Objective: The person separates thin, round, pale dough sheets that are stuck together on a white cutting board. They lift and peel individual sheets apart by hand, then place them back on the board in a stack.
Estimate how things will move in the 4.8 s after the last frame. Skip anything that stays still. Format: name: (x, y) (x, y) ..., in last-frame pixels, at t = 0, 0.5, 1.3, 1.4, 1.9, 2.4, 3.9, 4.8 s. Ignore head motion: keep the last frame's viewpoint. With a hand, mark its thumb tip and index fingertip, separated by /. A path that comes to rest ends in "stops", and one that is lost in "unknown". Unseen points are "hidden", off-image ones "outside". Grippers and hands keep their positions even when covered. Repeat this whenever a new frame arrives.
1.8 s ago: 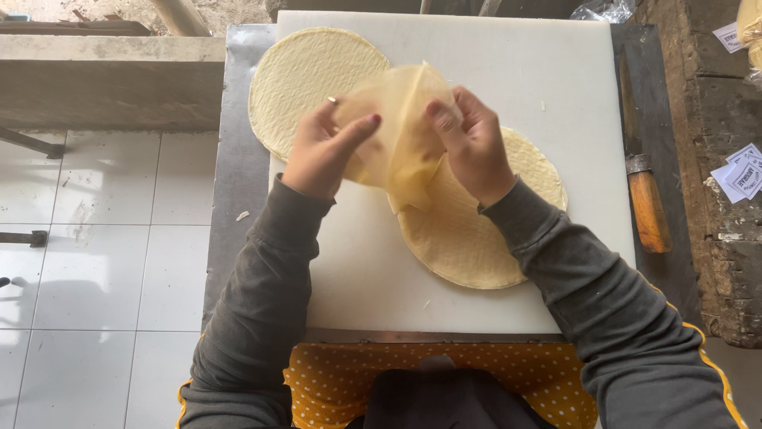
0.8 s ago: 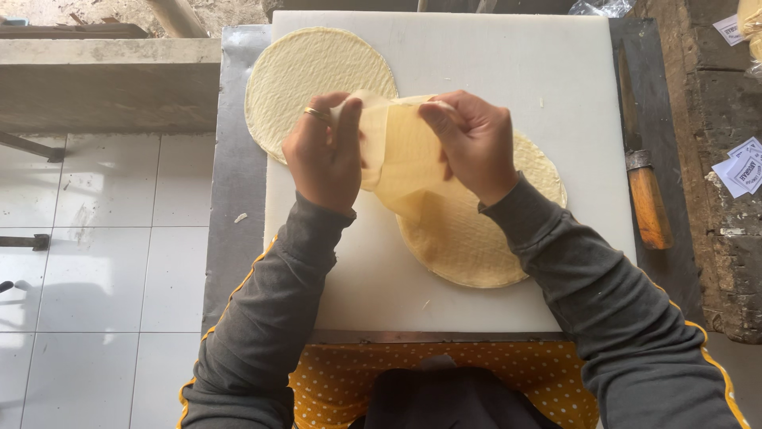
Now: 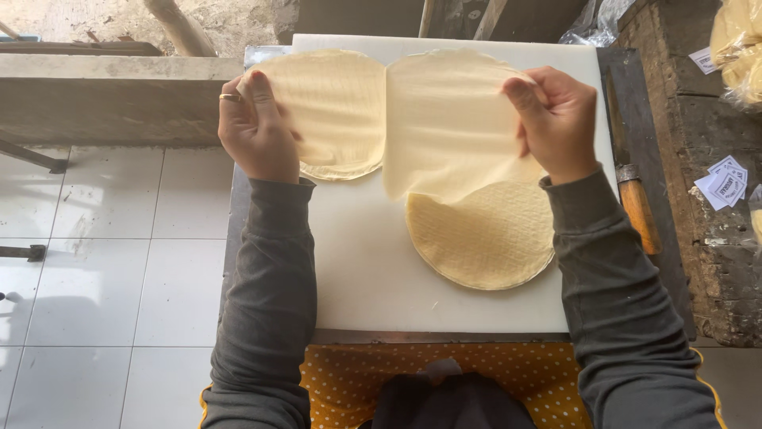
thin round dough sheet: (458, 125) (620, 252) (547, 228) (593, 190) (509, 223) (506, 227) (491, 219) (484, 225)
thin round dough sheet: (324, 117) (335, 125) (328, 142) (328, 142) (328, 142) (328, 142) (328, 142) (324, 135)
left hand: (255, 79)/(269, 82) (321, 103)/(274, 79) (504, 168)/(496, 155) (493, 166)/(488, 158) (430, 252)/(434, 248) (416, 253)/(419, 255) (426, 191)/(430, 173) (317, 125)/(315, 124)
right hand: (511, 87)/(505, 98) (618, 195)/(596, 191) (605, 203)/(608, 203) (628, 191)/(643, 186) (529, 278)/(529, 270) (518, 286)/(517, 281) (463, 244)/(459, 179) (371, 124)/(388, 115)

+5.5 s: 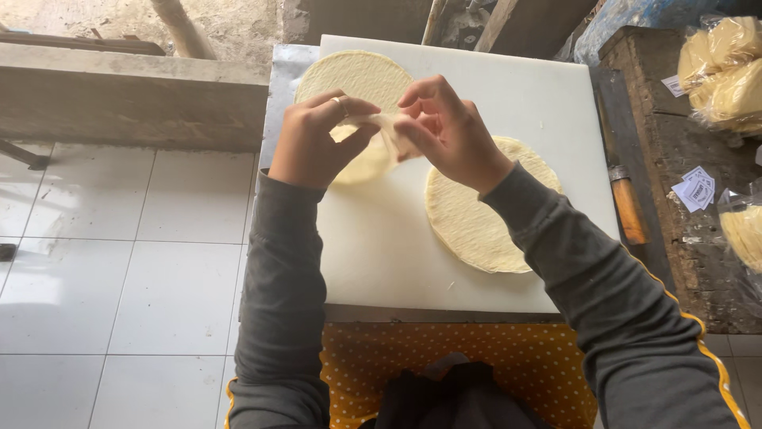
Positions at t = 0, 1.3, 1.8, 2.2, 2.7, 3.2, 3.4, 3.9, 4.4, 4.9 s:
thin round dough sheet: (371, 145) (505, 195) stops
stack of stuck-together dough sheets: (354, 86) (354, 86) (354, 86) (354, 86) (354, 86) (356, 102) (354, 100) (355, 102) (361, 103) (362, 103)
left hand: (374, 123)/(378, 107) (456, 159)/(445, 160) (449, 171)/(446, 145) (451, 175)/(446, 143) (414, 145)/(404, 130) (395, 121)/(392, 125) (388, 115)/(392, 123) (388, 113)/(387, 117) (394, 115)/(394, 119) (381, 107)/(380, 107)
right hand: (396, 129)/(408, 99) (554, 164)/(555, 160) (557, 177)/(560, 157) (551, 178)/(559, 155) (497, 271)/(464, 202) (408, 95)/(405, 108) (414, 99)/(406, 107) (402, 112)/(406, 111) (405, 109)/(411, 112) (411, 114)/(418, 96)

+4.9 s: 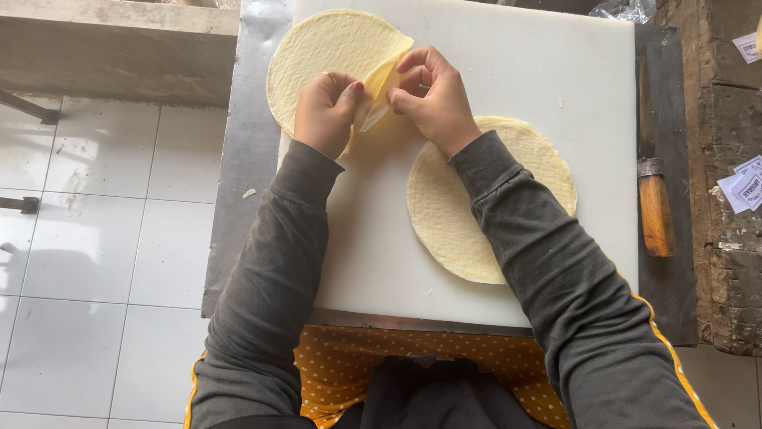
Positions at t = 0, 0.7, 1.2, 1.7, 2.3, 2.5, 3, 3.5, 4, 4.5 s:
stack of stuck-together dough sheets: (337, 76) (333, 79) (334, 80) (345, 90) (356, 100) (358, 106) (359, 108) (365, 108) (367, 124) (372, 136)
left hand: (358, 83)/(357, 81) (353, 93)/(365, 76) (352, 90)/(365, 80) (343, 73)/(348, 60) (367, 72)/(359, 70) (336, 80)/(342, 58) (355, 82)/(345, 62) (350, 67)/(326, 42) (359, 63)/(350, 60) (356, 82)/(359, 57)
right hand: (391, 92)/(400, 70) (386, 102)/(377, 86) (383, 100)/(372, 80) (381, 99)/(382, 83) (397, 64)/(406, 68) (402, 65)/(411, 68) (389, 76)/(402, 76) (391, 72)/(401, 70) (386, 78)/(390, 79) (383, 82)/(389, 73)

